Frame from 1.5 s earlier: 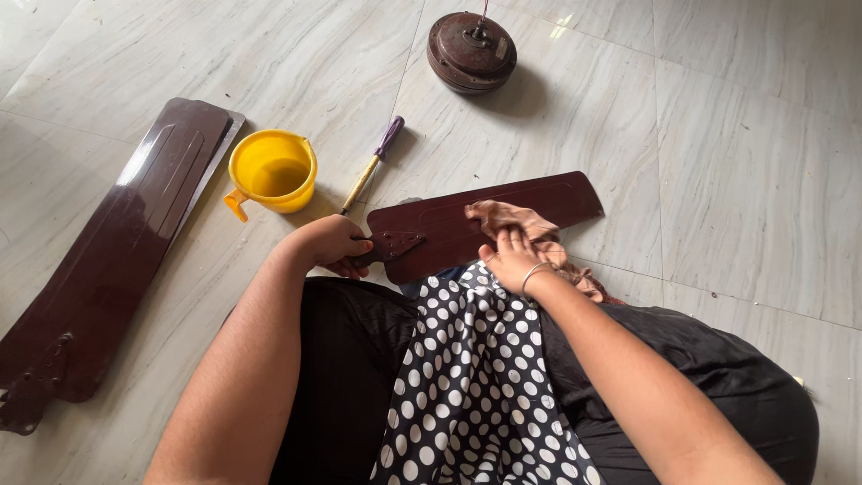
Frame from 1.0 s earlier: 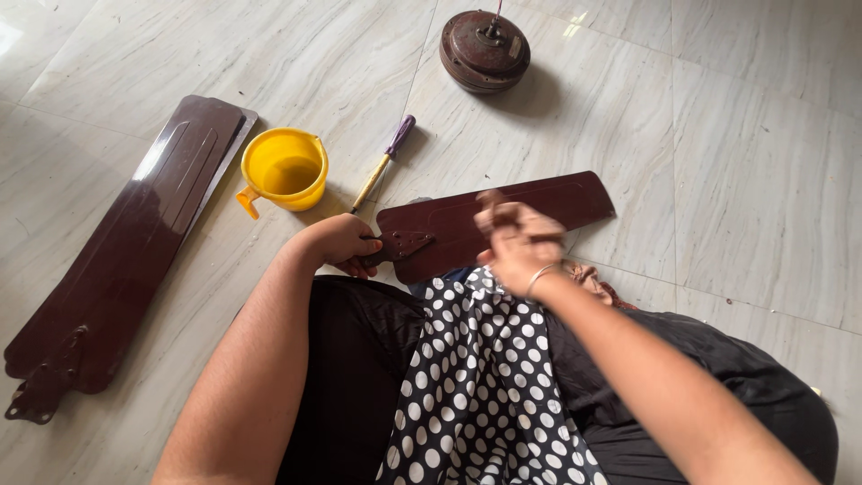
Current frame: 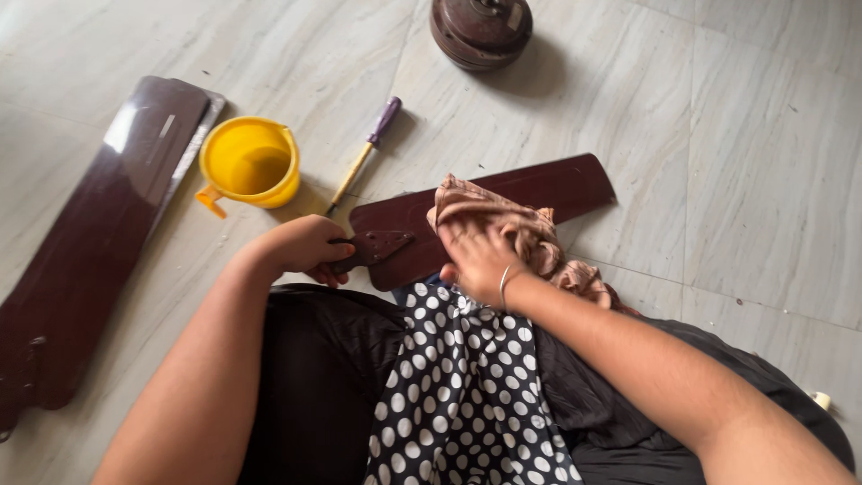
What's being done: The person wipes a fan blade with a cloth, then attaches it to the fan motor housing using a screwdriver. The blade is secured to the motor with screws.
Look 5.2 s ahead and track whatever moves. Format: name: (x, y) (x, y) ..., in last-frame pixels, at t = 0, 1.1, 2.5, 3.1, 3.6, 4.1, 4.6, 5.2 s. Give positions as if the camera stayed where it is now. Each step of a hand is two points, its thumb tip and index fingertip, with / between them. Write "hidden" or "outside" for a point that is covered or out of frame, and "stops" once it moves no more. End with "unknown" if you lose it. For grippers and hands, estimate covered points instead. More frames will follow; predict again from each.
peach checked cloth: (523, 234) (574, 222) (583, 242) (580, 241) (577, 242) (575, 244) (570, 245) (571, 249)
right hand: (451, 267)/(450, 220) (533, 185)/(546, 153) (608, 219)/(598, 214) (554, 202)/(569, 211) (578, 211)/(579, 202) (590, 200)/(581, 189) (567, 212)/(552, 198) (552, 191)/(564, 201)

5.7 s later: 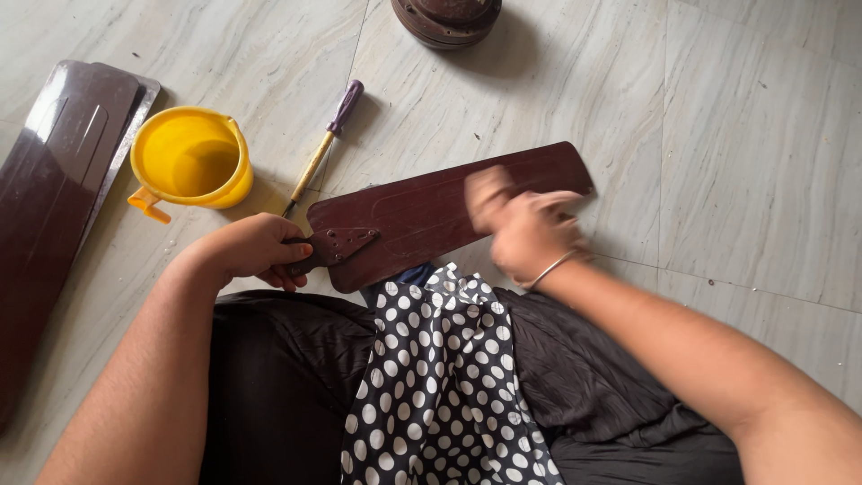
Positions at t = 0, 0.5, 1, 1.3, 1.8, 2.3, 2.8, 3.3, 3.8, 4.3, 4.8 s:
maroon fan blade: (443, 213) (437, 205) (440, 207) (443, 205) (441, 209) (439, 214) (446, 192) (445, 194) (446, 194) (452, 190) (459, 201)
peach checked cloth: (525, 216) (584, 225) (494, 208) (468, 221) (576, 245) (630, 295) stops
left hand: (307, 248)/(308, 262) (303, 247)/(303, 260) (302, 247)/(300, 261) (302, 247)/(301, 260) (303, 245)/(302, 258) (301, 231)/(300, 250) (281, 214)/(283, 229) (285, 215)/(289, 228) (289, 216)/(289, 233) (290, 210)/(285, 234) (274, 182)/(299, 266)
right hand: (504, 226)/(518, 219) (547, 229)/(582, 186) (449, 229)/(449, 228) (386, 239)/(384, 229) (596, 207)/(596, 194) (553, 202)/(564, 208) (557, 205)/(558, 214) (529, 190)/(526, 200) (531, 198)/(548, 182) (526, 183)/(513, 171) (513, 150)/(509, 146)

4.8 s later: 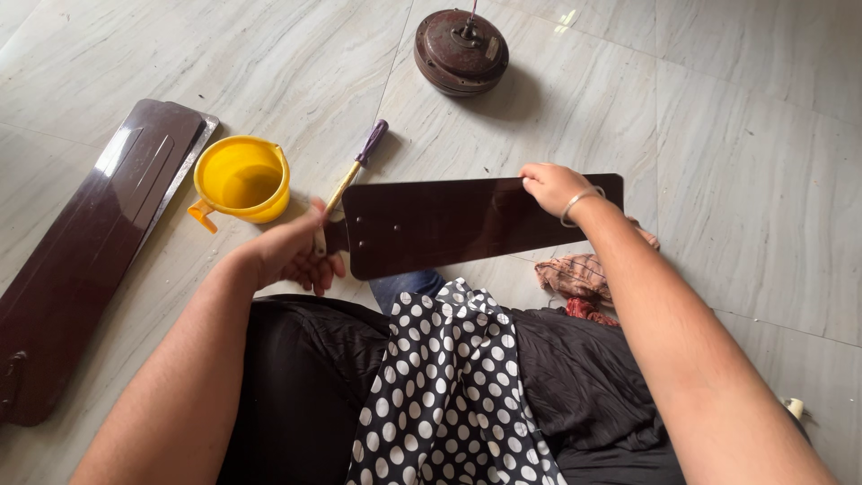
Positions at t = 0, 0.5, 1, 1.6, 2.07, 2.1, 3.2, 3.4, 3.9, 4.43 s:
maroon fan blade: (475, 222) (462, 226) (457, 227) (466, 227) (468, 228) (467, 229) (466, 226) (457, 219) (452, 220) (452, 227)
peach checked cloth: (586, 273) (586, 273) (586, 273) (606, 307) (601, 308) (600, 308) (402, 359) (403, 300) (414, 254) (485, 244)
left hand: (316, 199)/(331, 274) (341, 256)/(331, 297) (342, 257)/(329, 293) (339, 251)/(322, 269) (344, 254)/(327, 271) (344, 253)/(328, 271) (337, 250)/(335, 264) (328, 256)/(333, 261) (333, 251)/(326, 265) (333, 247)/(327, 264)
right hand: (526, 180)/(522, 178) (499, 180)/(497, 187) (551, 179)/(559, 175) (610, 286)/(625, 294) (635, 259)/(637, 275) (634, 259)/(635, 277) (400, 265)/(403, 264) (320, 272)/(307, 252) (348, 248)/(363, 209) (461, 218)/(474, 190)

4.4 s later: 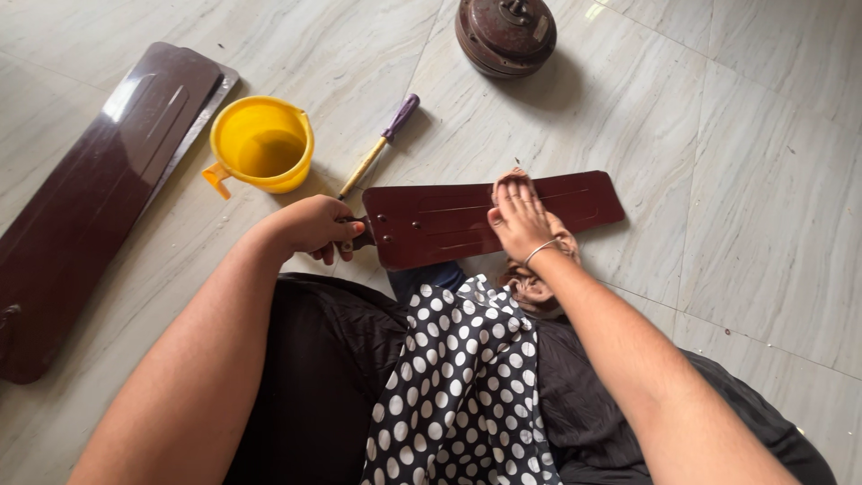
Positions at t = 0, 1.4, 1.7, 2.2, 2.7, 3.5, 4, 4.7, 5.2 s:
maroon fan blade: (485, 221) (488, 215) (486, 208) (484, 210) (490, 214) (488, 206) (485, 214) (489, 209) (516, 195)
peach checked cloth: (539, 249) (489, 275) (502, 264) (538, 245) (587, 258) (478, 242) (545, 229) (595, 273) (650, 318)
left hand: (361, 228)/(352, 244) (357, 230)/(349, 244) (353, 236)/(349, 246) (357, 232)/(345, 244) (359, 229)/(351, 242) (355, 229)/(345, 240) (355, 229)/(350, 241) (360, 208)/(354, 230) (363, 193)/(375, 201)
right hand: (488, 210)/(503, 183) (388, 274)/(376, 275) (402, 270)/(392, 259) (516, 253)/(508, 241) (639, 234)/(637, 234) (376, 271)/(374, 222) (500, 226)/(515, 196) (635, 256)/(644, 255) (621, 206)/(603, 222)

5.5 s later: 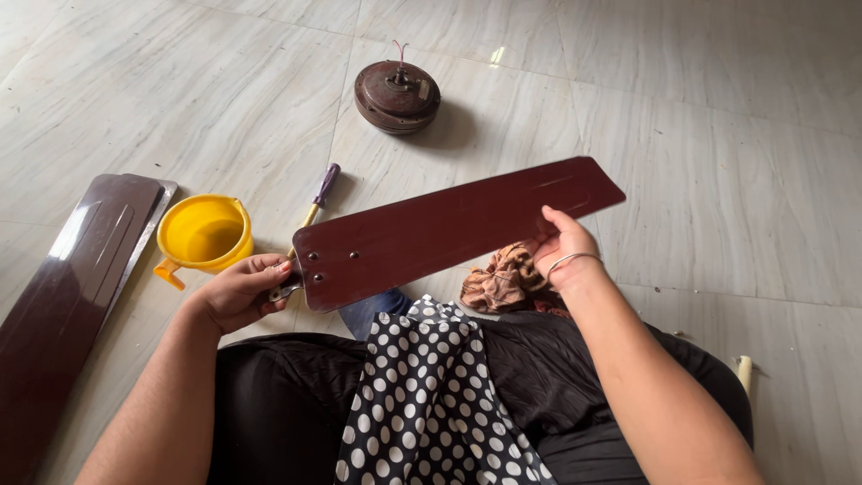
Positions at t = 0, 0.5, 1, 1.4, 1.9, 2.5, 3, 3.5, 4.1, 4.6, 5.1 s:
maroon fan blade: (453, 229) (546, 310) (586, 370) (591, 366) (587, 376) (596, 362) (596, 307) (573, 338) (573, 344) (572, 348) (564, 346)
left hand: (283, 267)/(294, 274) (353, 301)/(345, 318) (397, 344)/(395, 353) (395, 341)/(395, 351) (400, 341)/(404, 349) (404, 336)/(407, 345) (388, 301)/(380, 288) (376, 310)/(384, 279) (396, 319)/(395, 329) (400, 329)/(393, 337) (391, 327)/(389, 333)
right hand: (545, 209)/(545, 213) (669, 317)/(657, 307) (736, 351)/(781, 342) (424, 430)/(449, 342) (676, 355)/(705, 318) (789, 344)/(808, 356) outside/(849, 312) (802, 377)/(814, 364) (439, 363)/(455, 310) (574, 349)/(603, 298) (787, 331)/(783, 361)

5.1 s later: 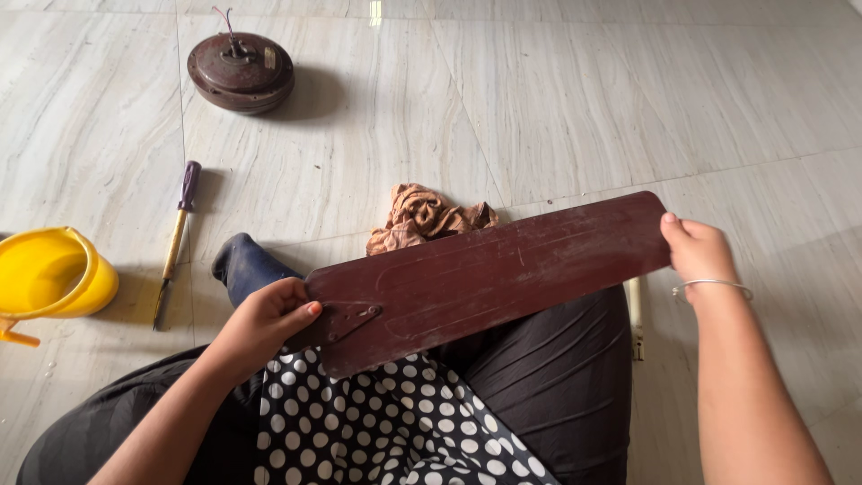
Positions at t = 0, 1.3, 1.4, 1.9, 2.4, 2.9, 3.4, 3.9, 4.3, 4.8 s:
maroon fan blade: (488, 279) (484, 238) (482, 237) (494, 235) (490, 233) (490, 228) (451, 232) (428, 243) (406, 236) (401, 203)
left hand: (317, 306)/(317, 313) (291, 296)/(265, 261) (286, 295)/(252, 244) (293, 303)/(273, 245) (299, 315)/(290, 265) (305, 315)/(296, 298) (267, 275)/(277, 302) (230, 273)/(248, 273) (201, 268)/(226, 269) (196, 266)/(222, 259)
right hand: (662, 215)/(666, 242) (689, 218)/(690, 210) (683, 214)/(684, 205) (677, 213)/(674, 204) (660, 207)/(652, 200) (685, 152)/(655, 145) (602, 138)/(597, 134) (574, 181)/(570, 174) (586, 166)/(577, 169) (604, 155)/(585, 170)

